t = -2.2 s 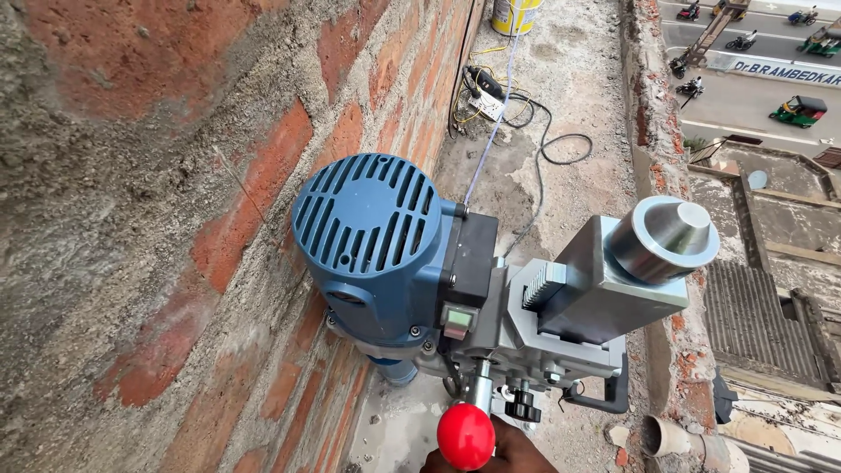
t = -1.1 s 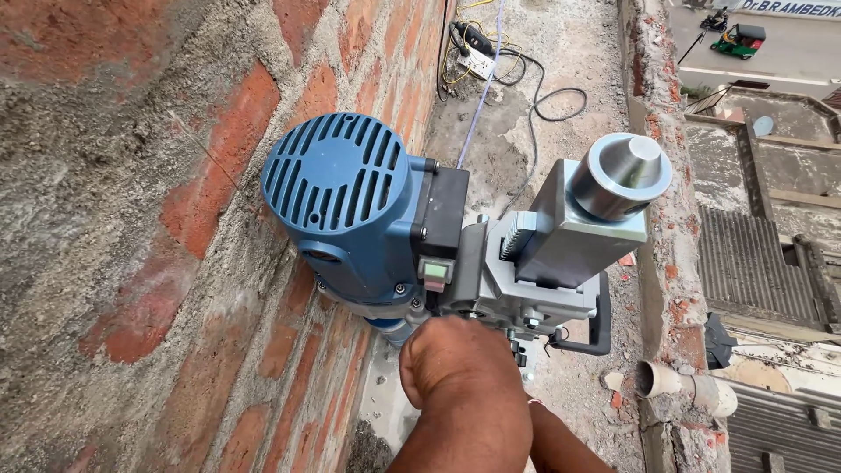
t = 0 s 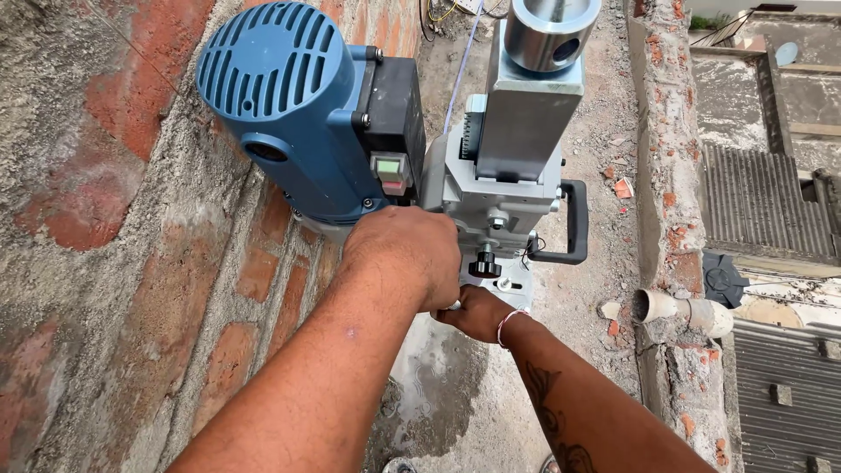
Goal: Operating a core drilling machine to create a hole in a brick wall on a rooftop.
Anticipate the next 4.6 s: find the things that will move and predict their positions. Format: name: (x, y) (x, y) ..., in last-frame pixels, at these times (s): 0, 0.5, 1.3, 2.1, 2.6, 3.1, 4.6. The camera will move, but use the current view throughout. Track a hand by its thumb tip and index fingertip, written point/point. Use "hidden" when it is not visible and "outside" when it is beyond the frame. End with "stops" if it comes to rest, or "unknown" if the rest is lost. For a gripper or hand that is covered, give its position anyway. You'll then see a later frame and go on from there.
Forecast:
left hand: (427, 301)/(428, 270) (421, 299)/(420, 269) (416, 303)/(418, 274) (414, 287)/(416, 269) (406, 286)/(416, 273) (402, 286)/(413, 275) (399, 288)/(408, 276)
right hand: (435, 316)/(440, 308) (440, 321)/(450, 310) (437, 322)/(449, 308) (441, 315)/(451, 307) (441, 317)/(453, 302) (440, 316)/(456, 297) (447, 320)/(461, 309)

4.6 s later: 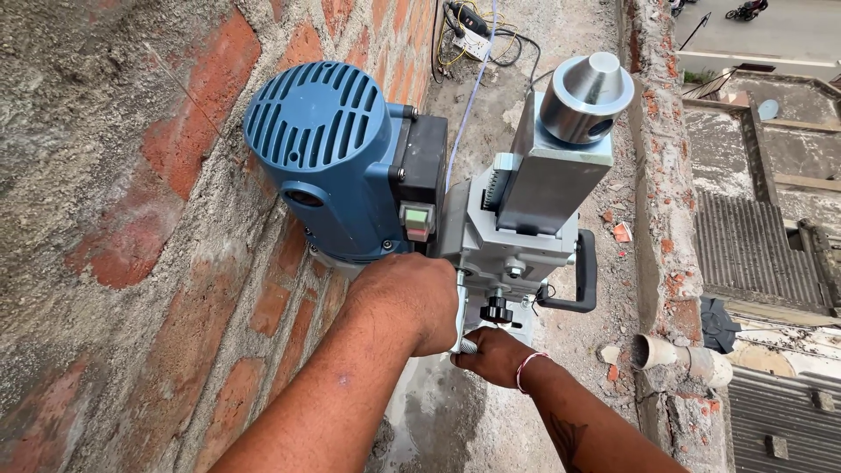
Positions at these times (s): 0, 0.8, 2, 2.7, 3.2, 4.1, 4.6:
right hand: (452, 361)/(465, 349) (454, 363)/(467, 350) (457, 370)/(460, 362) (461, 369)/(472, 352) (463, 369)/(473, 359) (466, 370)/(476, 364) (469, 370)/(482, 367)

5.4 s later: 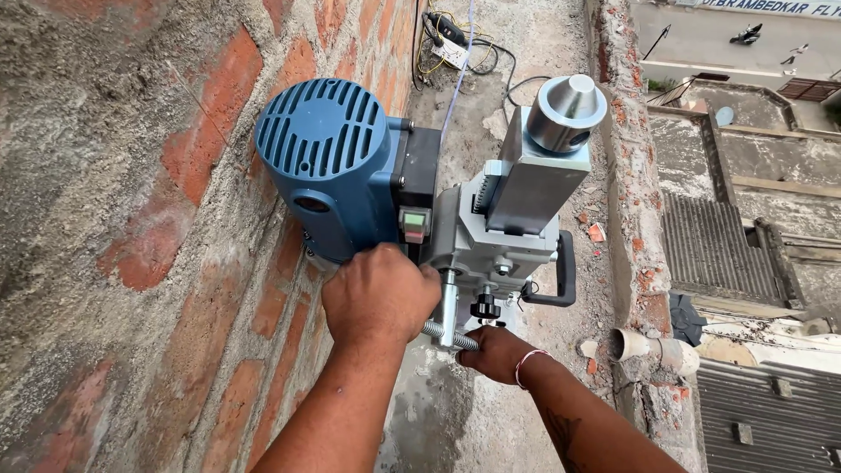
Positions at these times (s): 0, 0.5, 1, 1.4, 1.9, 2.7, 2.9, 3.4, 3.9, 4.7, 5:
left hand: (429, 274)/(400, 288) (402, 273)/(389, 287) (417, 259)/(379, 278) (411, 268)/(380, 283) (409, 269)/(382, 287) (410, 265)/(385, 291) (412, 268)/(382, 286) (417, 278)/(389, 290) (410, 285)/(390, 296) (412, 284)/(396, 305) (414, 282)/(394, 307)
right hand: (461, 363)/(472, 347) (451, 356)/(469, 342) (447, 358)/(471, 353) (449, 359)/(471, 354) (454, 357)/(472, 352) (456, 361)/(475, 359) (456, 361)/(473, 358) (456, 362)/(477, 362) (461, 363)/(474, 357) (469, 364)/(478, 357) (469, 365)/(478, 365)

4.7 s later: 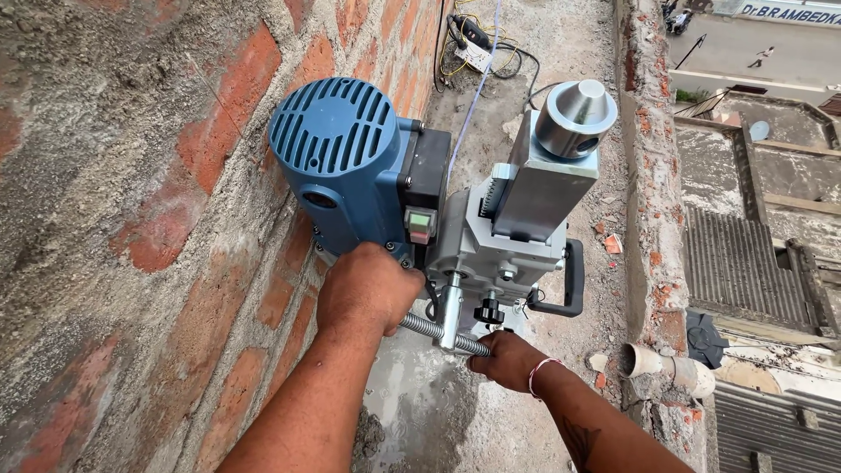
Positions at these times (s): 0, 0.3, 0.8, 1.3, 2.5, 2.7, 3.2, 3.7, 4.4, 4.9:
right hand: (469, 365)/(479, 359) (470, 365)/(479, 367) (471, 366)/(480, 363) (472, 368)/(482, 364) (476, 365)/(485, 360) (476, 366)/(484, 361) (477, 367)/(485, 366) stops

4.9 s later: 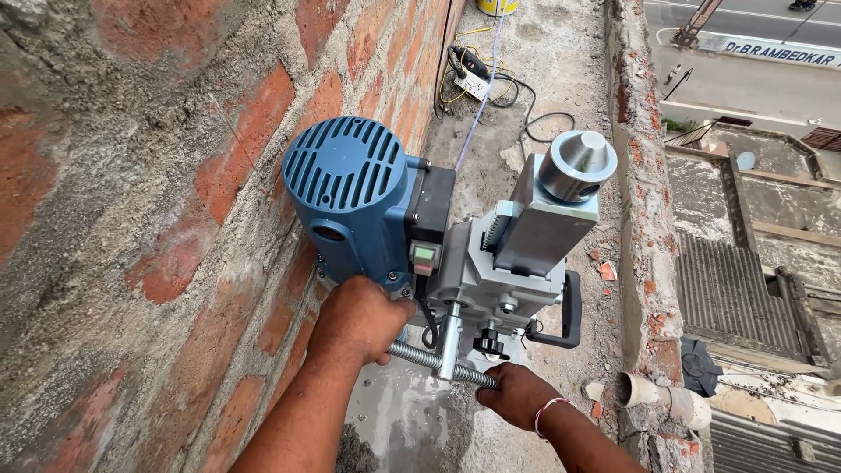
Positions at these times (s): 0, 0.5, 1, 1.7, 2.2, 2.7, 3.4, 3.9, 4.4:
left hand: (411, 309)/(389, 333) (409, 311)/(390, 333) (409, 309)/(391, 329) (408, 310)/(391, 330) (406, 307)/(389, 335) (404, 298)/(390, 321) (402, 298)/(373, 307) (396, 304)/(374, 314) (397, 304)/(372, 314)

